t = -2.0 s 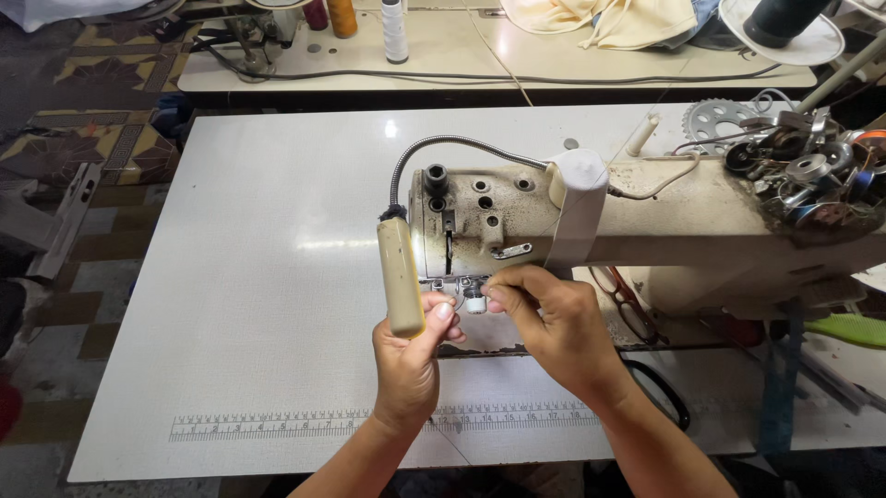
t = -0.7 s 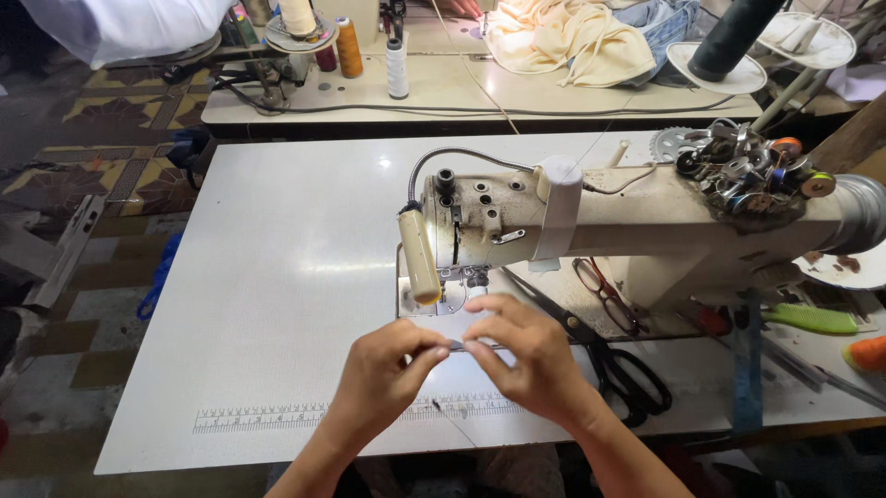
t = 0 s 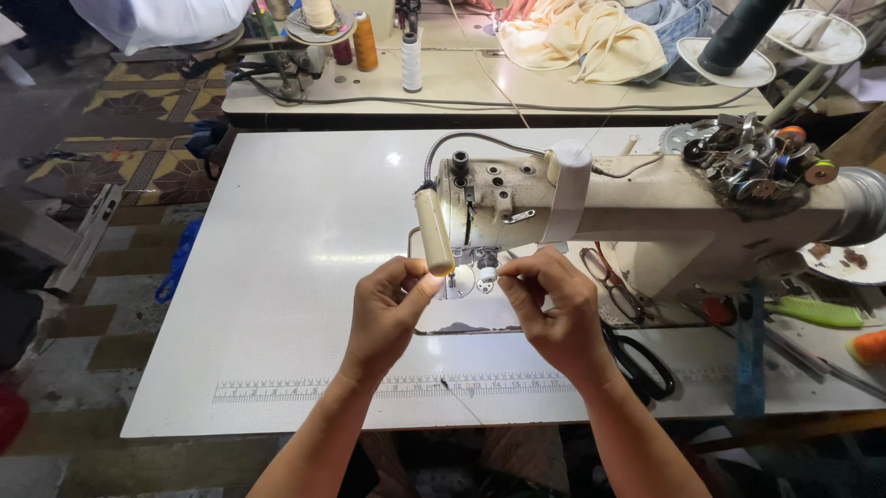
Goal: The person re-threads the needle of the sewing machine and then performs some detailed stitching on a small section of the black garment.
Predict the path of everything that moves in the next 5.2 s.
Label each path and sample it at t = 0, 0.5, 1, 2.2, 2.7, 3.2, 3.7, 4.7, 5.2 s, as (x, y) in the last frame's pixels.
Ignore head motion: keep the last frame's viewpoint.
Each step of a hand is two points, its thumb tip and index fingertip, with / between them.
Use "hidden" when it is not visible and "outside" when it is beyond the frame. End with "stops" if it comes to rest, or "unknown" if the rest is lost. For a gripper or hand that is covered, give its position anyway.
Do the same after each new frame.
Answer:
thin sewing thread: (472, 275) (480, 222) (480, 219) (482, 223) (479, 246) (483, 218) stops
left hand: (440, 275)/(442, 279) (453, 245)/(446, 247) (470, 229)/(456, 213) (468, 232)/(456, 222) (476, 248)/(477, 251) (468, 239)/(457, 228) (471, 228)/(459, 217) stops
right hand: (504, 275)/(501, 275) (502, 220)/(505, 224) (494, 221)/(499, 223) (497, 229)/(504, 233) (487, 258)/(481, 245) (498, 217)/(500, 220) (493, 215)/(496, 219) (497, 217)/(499, 220) (490, 217)/(491, 220)

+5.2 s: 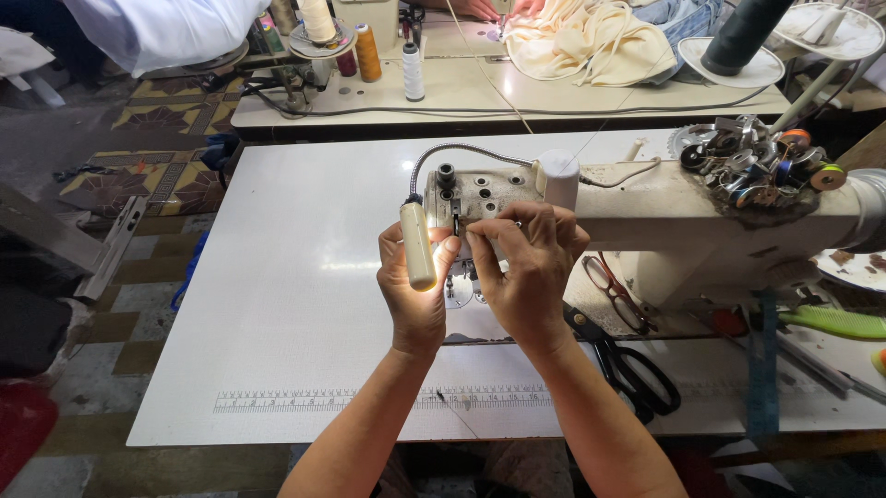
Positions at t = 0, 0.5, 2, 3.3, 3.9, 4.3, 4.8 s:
left hand: (458, 241)/(447, 232) (451, 235)/(446, 233) (448, 251)/(447, 241) (460, 240)/(452, 232) (463, 241)/(455, 233) (459, 237)/(457, 232) (391, 241)/(393, 236)

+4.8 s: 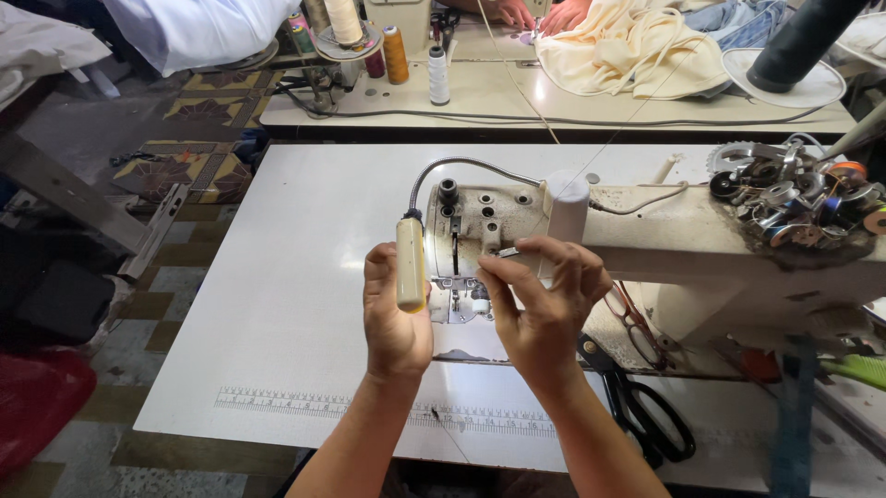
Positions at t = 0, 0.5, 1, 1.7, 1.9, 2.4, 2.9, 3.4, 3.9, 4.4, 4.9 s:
thin sewing thread: (468, 260) (429, 323) (440, 374) (469, 264) (472, 259) (471, 258) (466, 260) (478, 286) (478, 301) (473, 301) (466, 256)
left hand: (389, 258)/(391, 252) (427, 330)/(426, 320) (429, 379)/(425, 384) (450, 274)/(446, 264) (454, 269)/(449, 261) (448, 265)/(452, 260) (459, 263)/(454, 250) (455, 300)/(471, 293) (468, 298)/(473, 310) (465, 295)/(472, 308) (456, 266)/(443, 257)
right hand: (482, 264)/(483, 266) (433, 371)/(435, 322) (452, 380)/(446, 377) (483, 264)/(488, 270) (486, 262)/(490, 266) (483, 260)/(486, 263) (473, 261)/(480, 265) (487, 286)/(491, 287) (494, 313)/(497, 299) (478, 307)/(482, 310) (480, 258)/(488, 262)

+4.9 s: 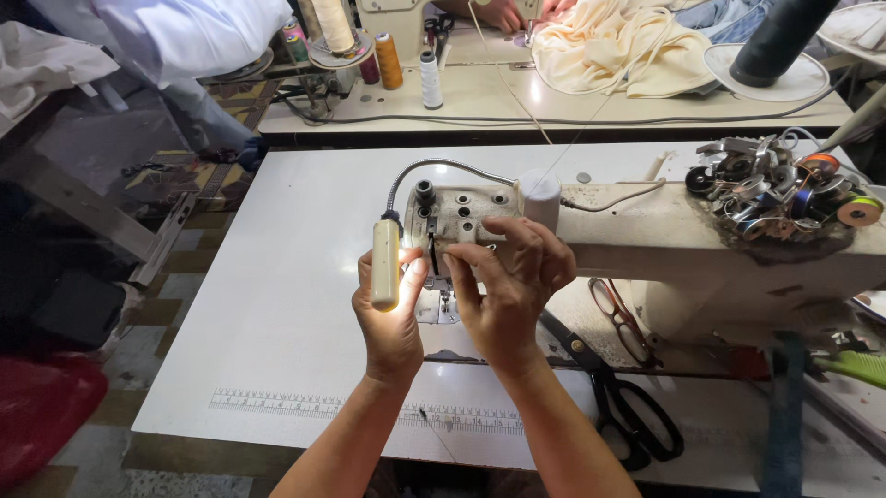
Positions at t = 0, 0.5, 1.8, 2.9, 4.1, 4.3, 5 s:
thin sewing thread: (436, 249) (435, 250) (435, 251) (435, 252) (471, 262) (467, 278) (372, 371)
left hand: (427, 259)/(416, 251) (431, 257)/(420, 249) (430, 260)/(424, 251) (431, 260)/(425, 249) (369, 269)/(372, 266) (348, 267)/(347, 271) (358, 407)/(357, 401)
right hand: (448, 250)/(455, 254) (443, 249)/(450, 252) (444, 252)/(450, 254) (444, 251)/(448, 254) (483, 272)/(482, 262) (498, 294)/(495, 285) (395, 346)/(387, 328)

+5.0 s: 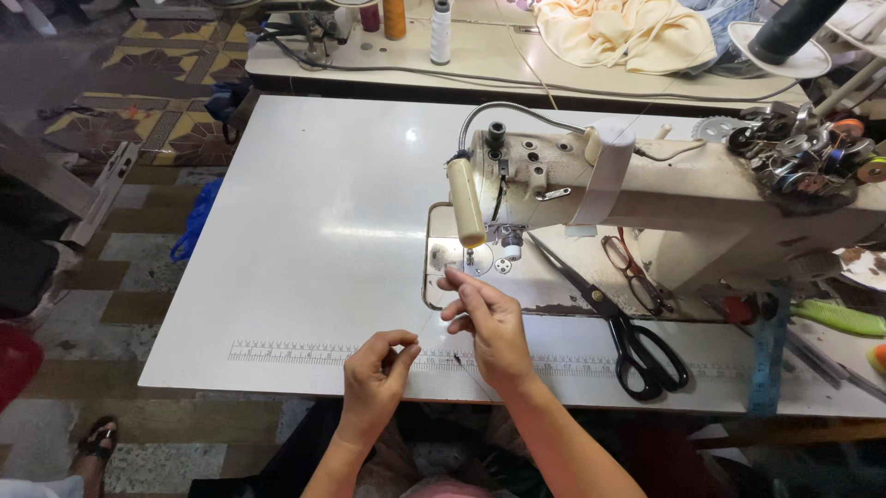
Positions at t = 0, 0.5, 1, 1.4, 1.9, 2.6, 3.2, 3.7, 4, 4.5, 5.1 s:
large black scissors: (611, 310) (611, 310) (611, 310) (611, 310) (611, 310) (611, 311) (494, 399) (482, 393) (556, 358) (582, 302) (576, 303)
thin sewing thread: (432, 313) (441, 289) (458, 297) (528, 347) (496, 342) (407, 267) (413, 263) (418, 275) (429, 279) (466, 253) (466, 251)
left hand: (416, 348)/(414, 343) (419, 319)/(418, 317) (440, 300)/(438, 301) (521, 363)/(536, 356) (487, 356)/(486, 358) (403, 298)/(402, 302) (415, 292)/(414, 296) (428, 308)/(423, 313) (429, 296)/(430, 298) (463, 258)/(462, 256) (461, 255)/(464, 257)
right hand: (462, 287)/(445, 272) (460, 247)/(448, 257) (497, 254)/(485, 280) (525, 368)/(526, 376) (576, 387)/(571, 386) (634, 369)/(630, 329) (524, 447)/(503, 399) (493, 437)/(486, 379) (555, 410)/(561, 362) (580, 354)/(569, 329) (527, 348)/(524, 331)

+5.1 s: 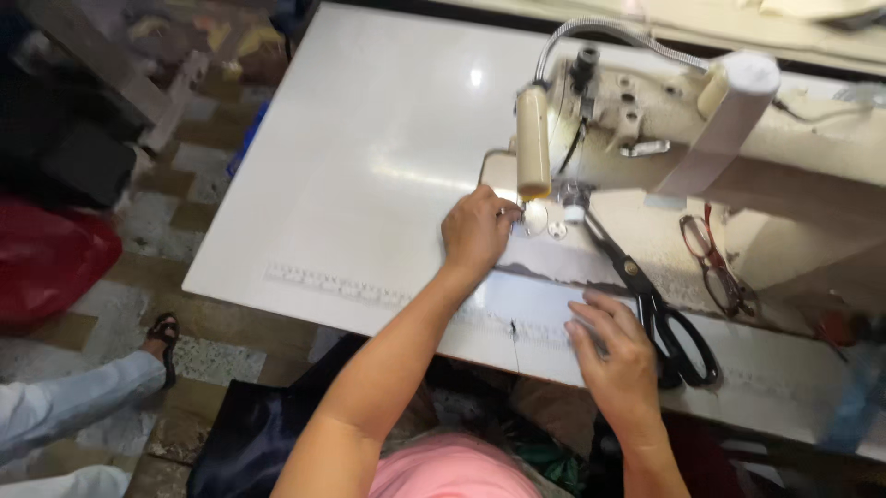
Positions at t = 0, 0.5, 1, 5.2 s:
right hand: (572, 326)/(572, 307) (557, 320)/(560, 307) (558, 320)/(561, 307) outside

